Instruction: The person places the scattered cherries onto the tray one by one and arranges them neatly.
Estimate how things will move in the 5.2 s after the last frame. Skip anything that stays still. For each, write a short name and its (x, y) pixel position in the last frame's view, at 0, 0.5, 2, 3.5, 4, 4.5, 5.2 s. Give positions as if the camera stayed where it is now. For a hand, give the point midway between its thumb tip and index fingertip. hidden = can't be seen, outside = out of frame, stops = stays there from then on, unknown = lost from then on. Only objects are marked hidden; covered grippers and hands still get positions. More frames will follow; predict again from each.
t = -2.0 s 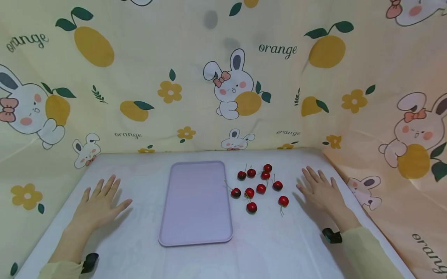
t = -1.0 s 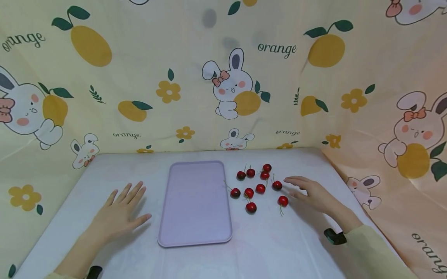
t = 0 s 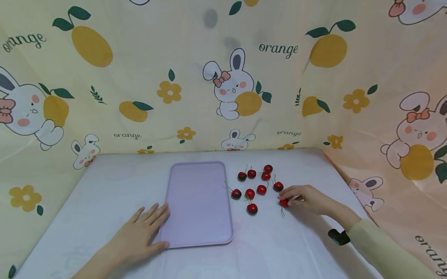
red cherry: (284, 202) (284, 203) (288, 204) (244, 179) (225, 179) (209, 181) (191, 181)
right hand: (288, 202) (287, 203) (288, 206) (246, 181) (227, 180) (210, 182) (192, 182)

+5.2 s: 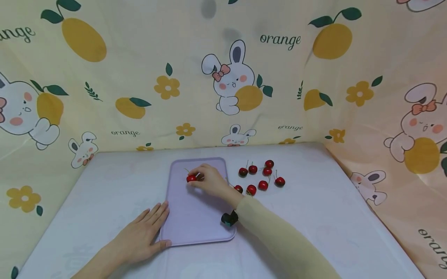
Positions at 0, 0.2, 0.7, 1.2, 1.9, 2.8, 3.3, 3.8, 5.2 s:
red cherry: (191, 178) (187, 177) (181, 175) (179, 175) stops
right hand: (193, 180) (188, 178) (183, 176) (180, 176) (179, 175) (181, 171) (193, 169) (221, 173) (260, 204)

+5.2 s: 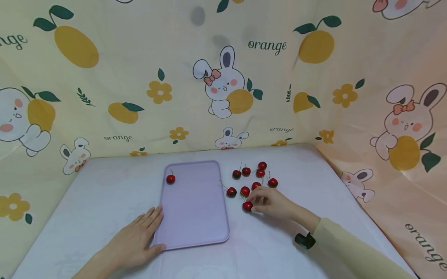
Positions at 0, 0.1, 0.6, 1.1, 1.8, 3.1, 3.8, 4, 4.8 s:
red cherry: (247, 206) (247, 207) (246, 208) (246, 208) (245, 207) (219, 192) (207, 182) (203, 180) (192, 172)
right hand: (253, 205) (252, 206) (251, 208) (250, 208) (249, 206) (225, 192) (213, 182) (209, 180) (197, 172)

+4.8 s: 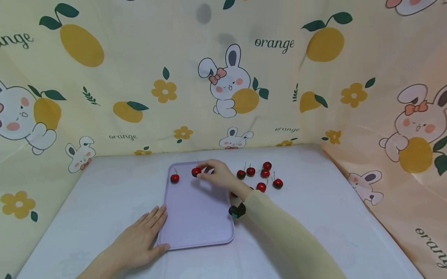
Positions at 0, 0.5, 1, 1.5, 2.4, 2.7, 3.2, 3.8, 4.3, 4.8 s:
red cherry: (196, 172) (190, 175) stops
right hand: (201, 171) (195, 175) (192, 175) (192, 176) (192, 176) (193, 175) (196, 172) (216, 172) (236, 180) (242, 189)

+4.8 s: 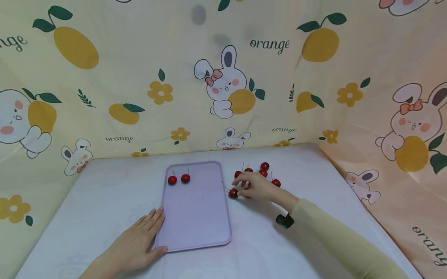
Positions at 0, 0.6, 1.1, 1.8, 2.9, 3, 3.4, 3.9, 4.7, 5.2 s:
dark red cherry: (233, 193) (234, 193) (233, 193) (233, 193) (219, 181) (217, 181) (208, 179) (203, 177) stops
right hand: (239, 189) (238, 193) (238, 194) (237, 192) (223, 182) (221, 182) (213, 179) (207, 176) stops

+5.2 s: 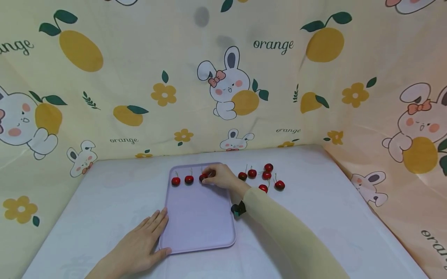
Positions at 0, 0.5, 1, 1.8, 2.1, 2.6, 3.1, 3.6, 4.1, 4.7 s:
right hand: (207, 178) (206, 178) (206, 177) (215, 172) (228, 172) (253, 175) (265, 183) (266, 189) stops

